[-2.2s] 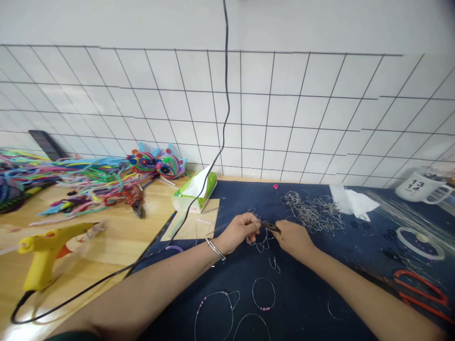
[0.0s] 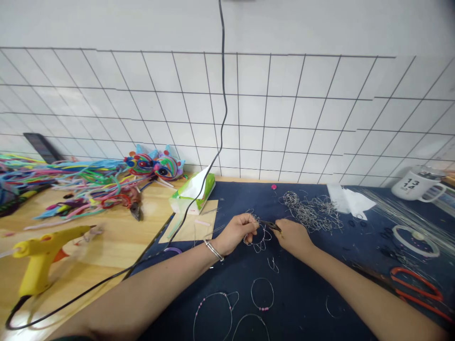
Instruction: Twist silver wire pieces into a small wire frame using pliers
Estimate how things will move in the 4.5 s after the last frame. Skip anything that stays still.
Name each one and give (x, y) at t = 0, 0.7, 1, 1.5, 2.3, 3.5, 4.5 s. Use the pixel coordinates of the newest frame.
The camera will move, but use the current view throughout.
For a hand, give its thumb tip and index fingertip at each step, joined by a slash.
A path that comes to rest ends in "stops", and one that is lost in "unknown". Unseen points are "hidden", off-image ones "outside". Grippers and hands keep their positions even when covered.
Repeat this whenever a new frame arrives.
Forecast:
looped silver wire frame: (260, 238) (260, 236) (259, 234) (260, 235) (259, 239) (258, 242) (253, 250)
left hand: (258, 225)/(256, 228) (257, 223)/(259, 226) (257, 221)/(257, 225) (259, 224)/(259, 229) (259, 226)/(259, 230) (260, 229)/(261, 233) (259, 237)/(262, 240)

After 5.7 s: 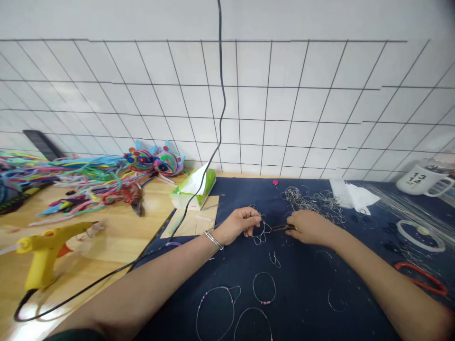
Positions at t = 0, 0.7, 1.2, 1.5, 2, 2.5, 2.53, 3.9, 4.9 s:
yellow-handled pliers: (285, 227) (288, 255) (275, 233) (277, 231) (272, 235) (274, 232) (274, 232) (282, 221) (284, 230)
looped silver wire frame: (260, 231) (260, 228) (258, 223) (258, 221) (257, 221) (256, 221) (257, 221) (257, 228) (256, 229)
small bent silver wire piece: (273, 258) (272, 259) (259, 240) (257, 239) (255, 240) (257, 238) (257, 238) hidden hidden
left hand: (260, 219)/(260, 221) (258, 216)/(258, 217) (254, 211)/(254, 214) (253, 210)/(253, 214) (253, 209)/(253, 214) (251, 209)/(252, 214) (251, 209)/(252, 214) (258, 218)/(257, 219) (255, 220)/(253, 219)
right hand: (288, 233)/(293, 230) (297, 256)/(301, 254) (286, 232)/(287, 233) (285, 231)/(287, 230) (280, 235)/(281, 233) (286, 228)/(286, 231) (286, 228)/(286, 231) (295, 221)/(295, 223) (298, 226)/(296, 229)

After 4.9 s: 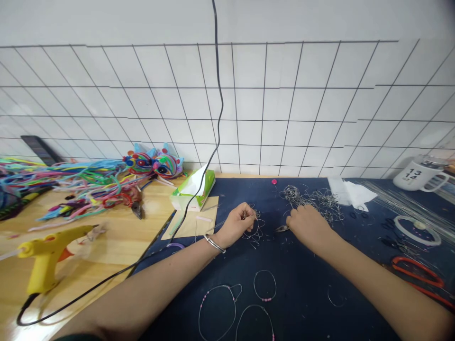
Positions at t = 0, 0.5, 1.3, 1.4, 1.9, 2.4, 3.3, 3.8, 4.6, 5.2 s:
yellow-handled pliers: (284, 227) (294, 233) (294, 246) (294, 247) (291, 240) (289, 250) (288, 234) (289, 235) (273, 213) (273, 216)
left hand: (255, 218)/(252, 217) (254, 215)/(251, 215) (254, 217)/(251, 215) (253, 216)/(251, 215) (251, 216)/(249, 215) (252, 219)/(249, 217) (255, 213)/(252, 213) (253, 214)/(251, 210) (259, 212)/(259, 212) (262, 218)/(262, 220)
right hand: (297, 223)/(295, 227) (291, 237)/(302, 239) (288, 243)/(299, 266) (287, 244)/(300, 266) (291, 243)/(305, 258) (292, 258)/(303, 251) (294, 235)/(295, 234) (296, 238)/(295, 235) (267, 219)/(269, 224) (269, 220)/(271, 226)

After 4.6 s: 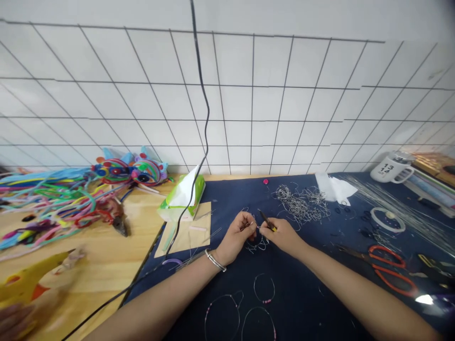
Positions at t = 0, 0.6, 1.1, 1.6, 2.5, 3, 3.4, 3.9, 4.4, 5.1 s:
yellow-handled pliers: (269, 223) (269, 225) (270, 227) (272, 225) (294, 245) (267, 246) (265, 246) (272, 243) (269, 251) (267, 228)
looped silver wire frame: (258, 240) (258, 241) (259, 242) (259, 238) (257, 224) (247, 220) (248, 221) (249, 221) (249, 222) (258, 239)
left hand: (255, 225)/(255, 223) (259, 229)/(258, 230) (257, 230)/(256, 229) (257, 227)/(258, 229) (249, 221)/(249, 221) (238, 217)/(240, 217) (238, 217)/(241, 216) (239, 217)/(241, 217) (240, 217)/(242, 218) (251, 228)/(255, 229)
right hand: (264, 229)/(265, 234) (265, 230)/(267, 235) (267, 231)/(266, 234) (268, 228)/(267, 232) (296, 247)/(309, 253) (265, 248)/(275, 241) (267, 251)/(276, 243) (277, 246)/(285, 241) (273, 253)/(281, 249) (270, 231)/(276, 232)

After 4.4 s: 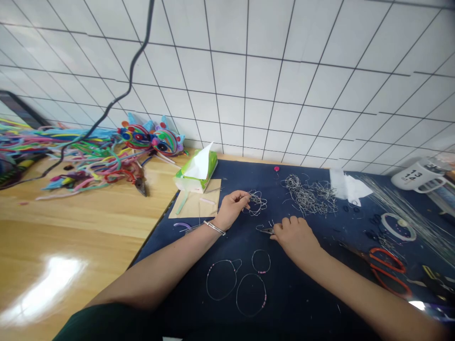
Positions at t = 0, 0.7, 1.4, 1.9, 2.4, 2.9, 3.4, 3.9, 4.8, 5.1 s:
yellow-handled pliers: (272, 232) (273, 211) (272, 213) (272, 215) (272, 216) (271, 217) (270, 220) (268, 217) (267, 215) (270, 212)
looped silver wire frame: (257, 203) (263, 219) (263, 221) (263, 224) (262, 226) (259, 229) (258, 231) (256, 231) (254, 230) (256, 227)
left hand: (249, 197)/(250, 198) (258, 208)/(261, 210) (257, 211)/(262, 213) (258, 213)/(262, 214) (259, 213)/(262, 216) (259, 216)/(261, 218) (258, 217)/(262, 219) (257, 218)/(261, 219) (256, 218)/(260, 219) (257, 215)/(262, 215)
right hand: (275, 234)/(283, 232) (276, 215)/(281, 216) (277, 217)/(285, 214) (276, 219)/(284, 215) (277, 220)/(284, 215) (274, 222)/(282, 217) (273, 223)/(280, 217) (269, 222)/(279, 218) (270, 221)/(280, 218) (274, 216)/(284, 218)

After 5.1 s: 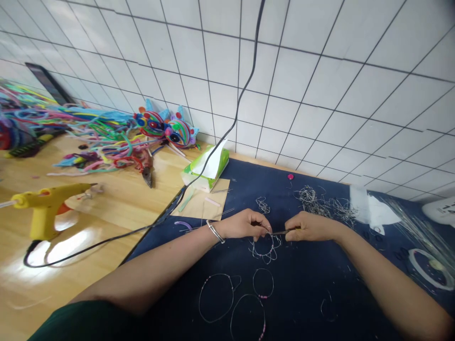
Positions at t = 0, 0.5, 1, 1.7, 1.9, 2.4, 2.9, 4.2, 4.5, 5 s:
yellow-handled pliers: (284, 232) (288, 233) (287, 234) (288, 231) (286, 230) (285, 231) (283, 227) (281, 218) (277, 212) (282, 203)
looped silver wire frame: (264, 247) (266, 245) (264, 245) (266, 242) (267, 242) (268, 239) (269, 239) (270, 232) (266, 224) (270, 215)
left hand: (268, 233)/(272, 233) (269, 233)/(274, 233) (269, 232)/(270, 233) (269, 228)/(270, 232) (270, 227)/(270, 230) (271, 225)/(270, 230) (270, 225)/(272, 229) (268, 219)/(268, 223) (266, 214)/(265, 218) (268, 204)/(268, 208)
right hand: (289, 239)/(298, 241) (291, 241)/(301, 246) (287, 240)/(294, 244) (291, 237)/(298, 233) (290, 237)/(298, 233) (291, 235)/(299, 231) (289, 233)/(298, 232) (285, 223)/(294, 219) (284, 214)/(290, 209) (288, 204)/(295, 200)

